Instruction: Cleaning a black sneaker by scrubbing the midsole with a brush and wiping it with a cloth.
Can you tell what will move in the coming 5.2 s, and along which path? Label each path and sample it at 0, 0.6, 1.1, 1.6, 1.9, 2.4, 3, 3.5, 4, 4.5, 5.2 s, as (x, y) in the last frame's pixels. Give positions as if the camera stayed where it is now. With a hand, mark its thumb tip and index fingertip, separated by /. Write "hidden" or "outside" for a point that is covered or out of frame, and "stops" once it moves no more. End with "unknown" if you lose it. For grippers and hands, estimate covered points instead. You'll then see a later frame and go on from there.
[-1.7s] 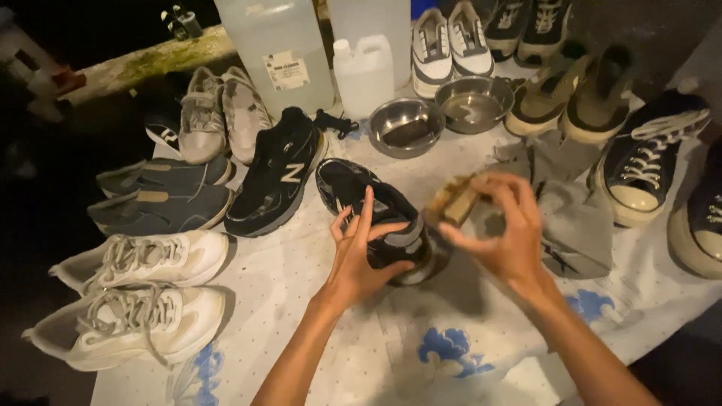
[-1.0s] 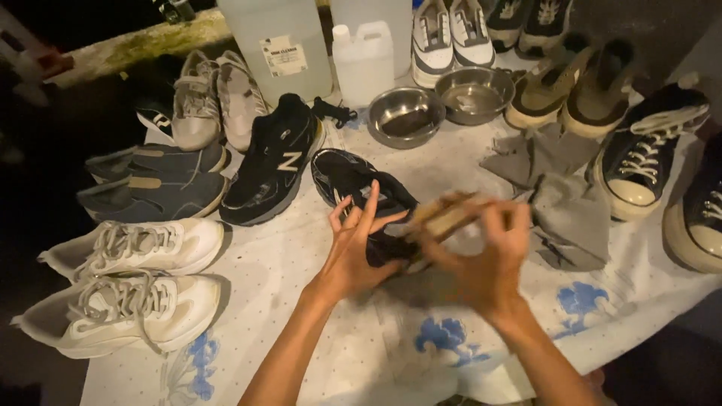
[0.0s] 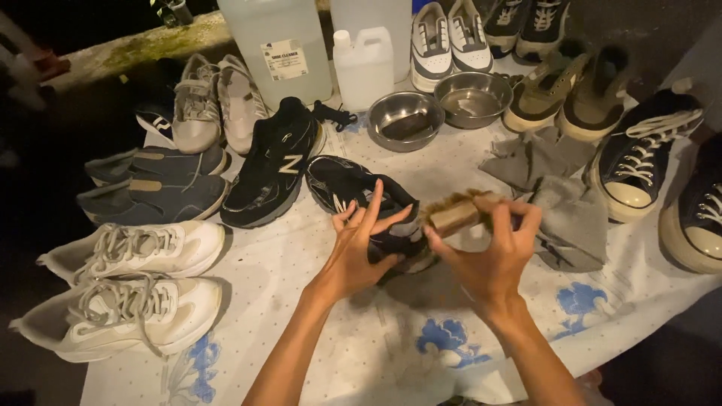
wooden scrub brush: (456, 214) (426, 232) (403, 249) (398, 253) (461, 201) (454, 202) (391, 244) (397, 244) (403, 239) (420, 221) (412, 220)
left hand: (396, 261)/(379, 180) (395, 255)/(382, 183) (385, 261)/(380, 184) (385, 244)/(379, 181) (403, 252)/(385, 185) (404, 252)/(383, 186) (394, 252)/(375, 187) (389, 262)/(381, 181) (399, 262)/(381, 182) (406, 259)/(380, 180) (395, 270)/(365, 183)
right hand: (428, 228)/(476, 208) (411, 245)/(445, 220) (384, 267)/(421, 227) (385, 274)/(418, 236) (443, 214)/(485, 185) (436, 222)/(478, 184) (369, 266)/(399, 224) (382, 263)/(403, 213) (395, 259)/(409, 209) (416, 238)/(430, 188) (411, 221)/(411, 186)

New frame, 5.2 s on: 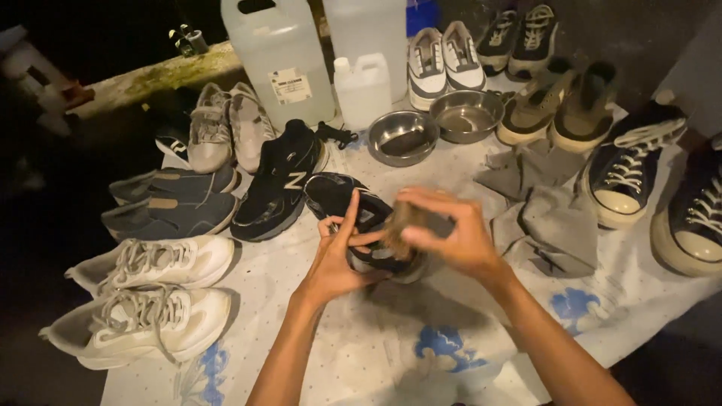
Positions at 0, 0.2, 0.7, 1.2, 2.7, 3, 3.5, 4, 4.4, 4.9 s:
wooden scrub brush: (402, 229) (399, 234) (397, 255) (417, 244) (439, 212) (390, 258) (451, 180) (446, 215) (440, 209) (440, 209)
grey wiping cloth: (548, 230) (548, 230) (548, 230) (548, 230) (548, 230) (548, 230) (548, 230) (548, 230) (534, 231) (455, 248)
left hand: (389, 278)/(359, 197) (382, 274)/(358, 196) (383, 269)/(366, 198) (394, 272)/(368, 196) (393, 270)/(370, 196) (379, 271)/(367, 196) (397, 276)/(373, 196) (388, 274)/(375, 197) (393, 268)/(372, 200) (379, 244)/(371, 201)
right hand: (400, 230)/(401, 197) (394, 251)/(395, 201) (387, 279)/(412, 245) (393, 267)/(434, 232) (424, 229)/(460, 198) (378, 295)/(400, 242) (474, 152)/(478, 174) (439, 245)/(462, 214) (550, 225)/(557, 221) (392, 245)/(389, 242)

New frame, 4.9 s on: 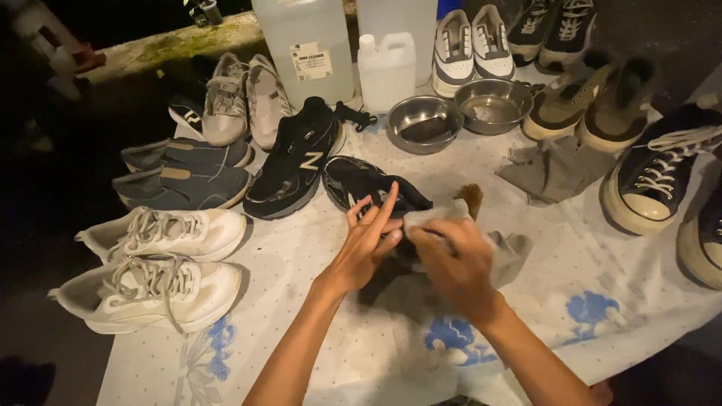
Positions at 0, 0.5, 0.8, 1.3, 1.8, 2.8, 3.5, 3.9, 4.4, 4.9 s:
grey wiping cloth: (479, 242) (466, 242) (464, 243) (464, 244) (464, 247) (469, 255) (484, 265) (477, 267) (472, 266) (484, 270)
left hand: (400, 232)/(394, 187) (403, 229)/(388, 178) (402, 230)/(394, 181) (400, 229)/(396, 183) (405, 233)/(393, 181) (418, 252)/(402, 183) stops
right hand: (412, 234)/(410, 231) (444, 234)/(427, 223) (417, 243)/(408, 239) (420, 251)/(413, 246) (439, 231)/(433, 225) (441, 239)/(438, 233) (433, 220)/(427, 209) (436, 224)/(431, 213) (428, 235)/(425, 222) (429, 256)/(414, 251)

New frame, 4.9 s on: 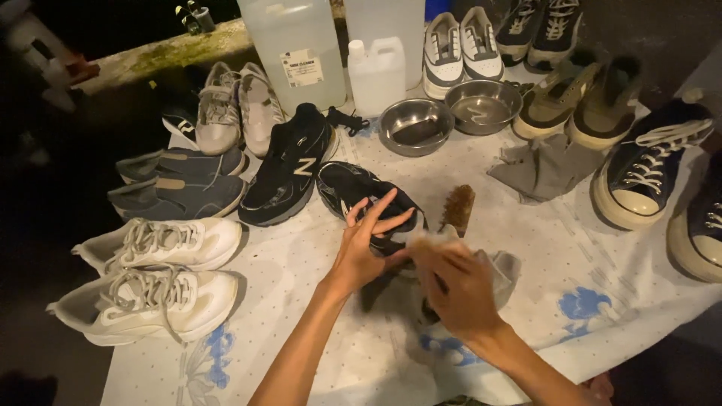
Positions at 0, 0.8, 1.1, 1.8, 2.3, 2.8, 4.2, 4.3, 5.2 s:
black sneaker: (373, 211) (374, 207) (373, 207) (375, 206) (376, 210) (385, 201) (378, 221) (382, 221) (389, 222)
grey wiping cloth: (468, 273) (449, 238) (469, 235) (446, 258) (455, 263) (442, 257) (505, 230) stops
left hand: (414, 249)/(395, 191) (418, 255)/(402, 191) (413, 251)/(399, 190) (391, 264)/(396, 186) (399, 237)/(401, 191) (399, 198)/(385, 136) (377, 200)/(396, 129) (362, 187)/(363, 109) (389, 245)/(378, 188)
right hand: (421, 258)/(406, 254) (445, 219)/(439, 203) (408, 259)/(402, 248) (419, 251)/(407, 239) (436, 270)/(417, 264) (474, 236)/(449, 226) (415, 246)/(409, 223) (416, 252)/(411, 227) (421, 234)/(405, 222)

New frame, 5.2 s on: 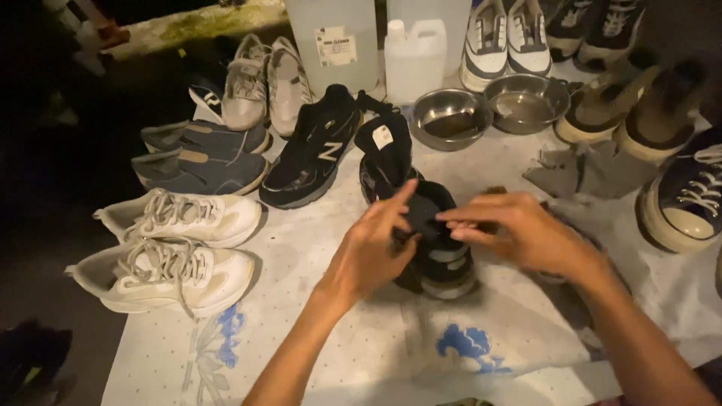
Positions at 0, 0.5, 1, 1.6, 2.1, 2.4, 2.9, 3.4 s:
black and blue insole: (423, 212) (401, 206) (409, 211) (402, 213) (405, 214) (406, 207) (408, 215) (448, 209)
left hand: (415, 244)/(412, 182) (406, 239)/(367, 174) (407, 246)/(375, 183) (402, 249)/(377, 183) (404, 244)/(381, 182) (413, 246)/(397, 188) (436, 260)/(405, 192) (442, 257)/(401, 185)
right hand: (454, 237)/(438, 222) (445, 238)/(432, 231) (450, 237)/(439, 244) (431, 221)/(413, 232) (445, 242)/(426, 238) (430, 231)/(432, 231) (432, 234)/(432, 238) (432, 199)/(424, 209)

